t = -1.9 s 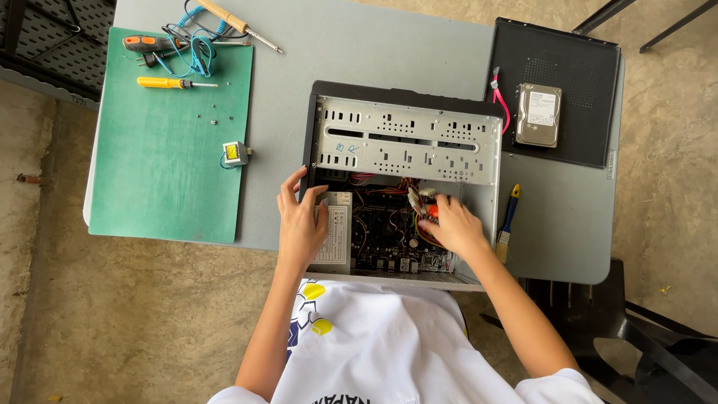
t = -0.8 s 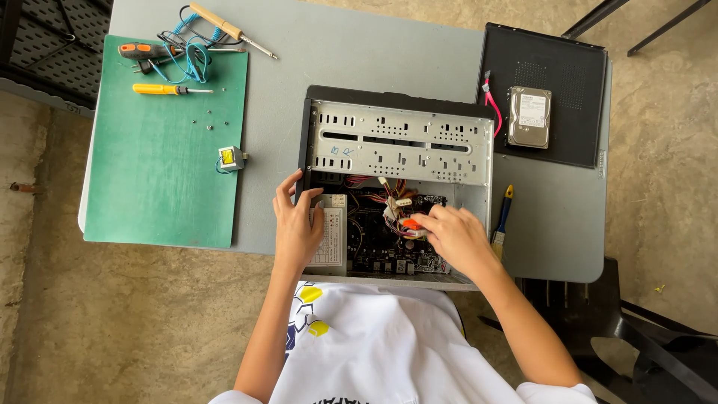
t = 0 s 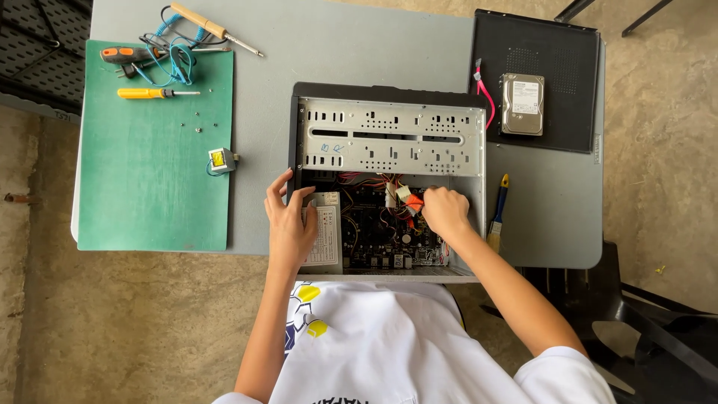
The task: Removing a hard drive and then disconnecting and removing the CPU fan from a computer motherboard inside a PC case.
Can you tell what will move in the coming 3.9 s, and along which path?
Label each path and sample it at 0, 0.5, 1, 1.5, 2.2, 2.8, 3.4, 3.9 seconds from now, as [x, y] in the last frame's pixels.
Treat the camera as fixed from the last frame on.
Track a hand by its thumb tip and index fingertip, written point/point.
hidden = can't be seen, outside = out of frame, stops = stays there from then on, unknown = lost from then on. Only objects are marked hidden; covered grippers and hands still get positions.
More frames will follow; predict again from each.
right hand: [432, 205]/[437, 210] [431, 215]/[421, 191] [402, 222]/[409, 188] [419, 215]/[416, 183] [413, 247]/[427, 261] [408, 242]/[410, 252] stops

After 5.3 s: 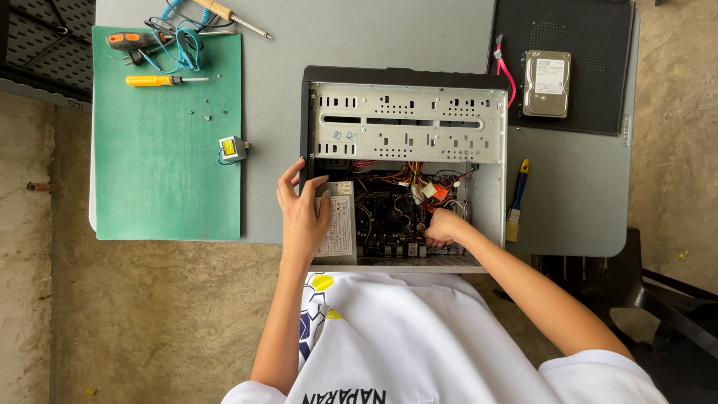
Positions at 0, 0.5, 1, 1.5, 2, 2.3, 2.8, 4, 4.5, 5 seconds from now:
right hand: [426, 236]/[427, 244] [428, 236]/[431, 243] [424, 233]/[429, 239] [426, 234]/[429, 240] [427, 234]/[429, 240] [430, 231]/[431, 237] [431, 226]/[430, 225] [426, 229]/[427, 227] [445, 225]/[422, 222] [437, 225]/[418, 227]

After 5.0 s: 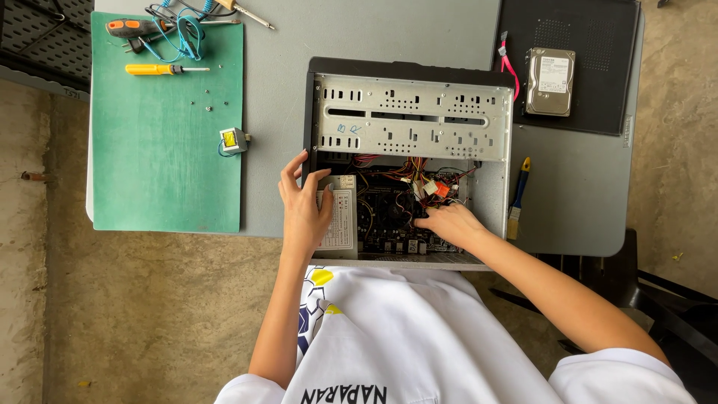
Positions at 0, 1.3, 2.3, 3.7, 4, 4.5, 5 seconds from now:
right hand: [438, 222]/[418, 223] [437, 222]/[417, 226] [424, 232]/[426, 234] [422, 219]/[434, 230] [423, 223]/[433, 231] [429, 223]/[435, 224] [472, 238]/[481, 242]

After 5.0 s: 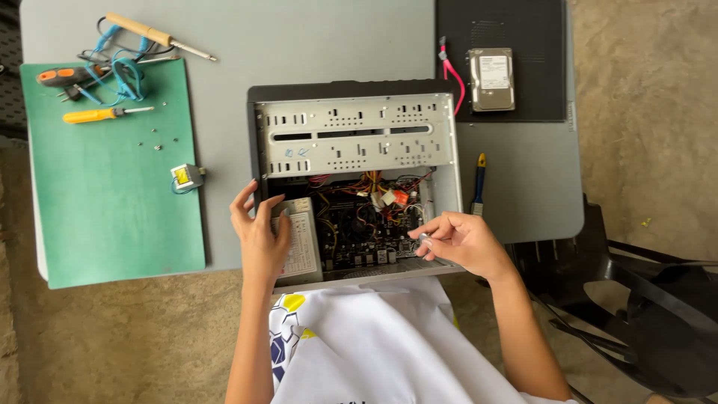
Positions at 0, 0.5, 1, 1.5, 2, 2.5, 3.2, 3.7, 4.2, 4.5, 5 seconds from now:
silver coin cell battery: [424, 237] [483, 166] hidden hidden hidden hidden hidden hidden hidden hidden hidden
left hand: [281, 215]/[282, 199] [284, 212]/[284, 199] [283, 214]/[285, 200] [282, 214]/[283, 201] [283, 216]/[283, 201] [282, 218]/[280, 205] [283, 222]/[281, 210] [283, 222]/[281, 211] [313, 279]/[313, 272] unknown
right hand: [428, 245]/[437, 247] [484, 172]/[489, 166] [485, 112]/[486, 112] [479, 100]/[487, 107] [487, 103]/[490, 111] [448, 153]/[456, 153] [393, 231]/[393, 213] [383, 241]/[384, 221] [375, 242]/[386, 216] [380, 241]/[389, 218] [381, 224]/[392, 208]

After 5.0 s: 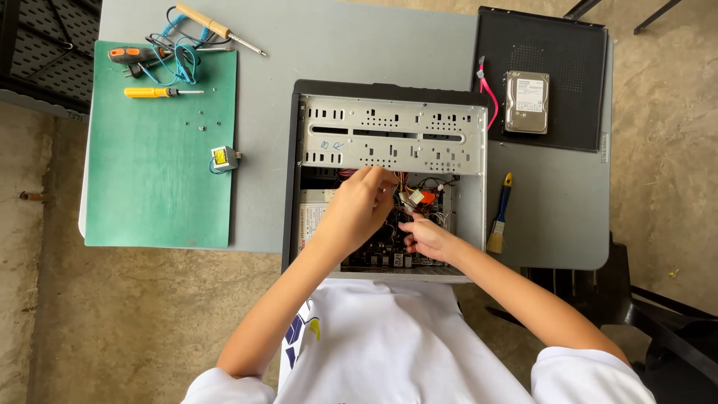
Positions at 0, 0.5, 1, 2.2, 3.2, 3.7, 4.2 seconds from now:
left hand: [385, 194]/[390, 187] [362, 211]/[364, 214] [363, 208]/[364, 211] [364, 208]/[366, 209] [364, 209]/[366, 204] [362, 209]/[361, 208] [356, 218]/[358, 209]
right hand: [400, 225]/[412, 212] [397, 214]/[400, 211] [397, 216]/[400, 210] [403, 220]/[403, 212] [404, 227]/[404, 230] stops

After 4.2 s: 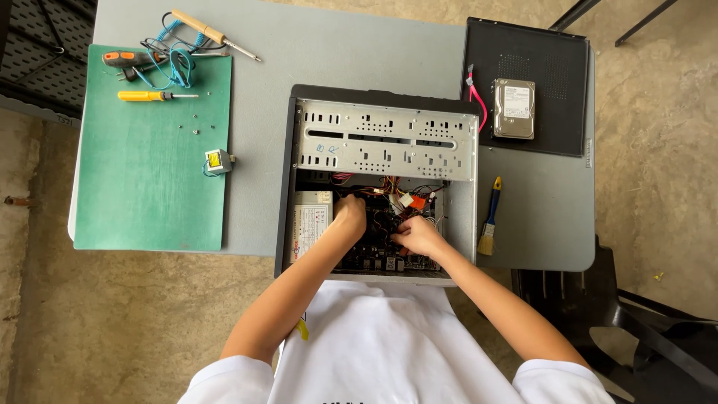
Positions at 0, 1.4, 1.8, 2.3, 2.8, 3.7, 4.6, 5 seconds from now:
left hand: [350, 223]/[352, 215] [347, 221]/[351, 213] [350, 220]/[353, 212] [354, 213]/[354, 211] [349, 216]/[352, 211] [357, 209]/[356, 209] stops
right hand: [393, 237]/[398, 232] [392, 253]/[399, 230] [397, 251]/[396, 225] [394, 231]/[397, 233] [396, 226]/[393, 235] stops

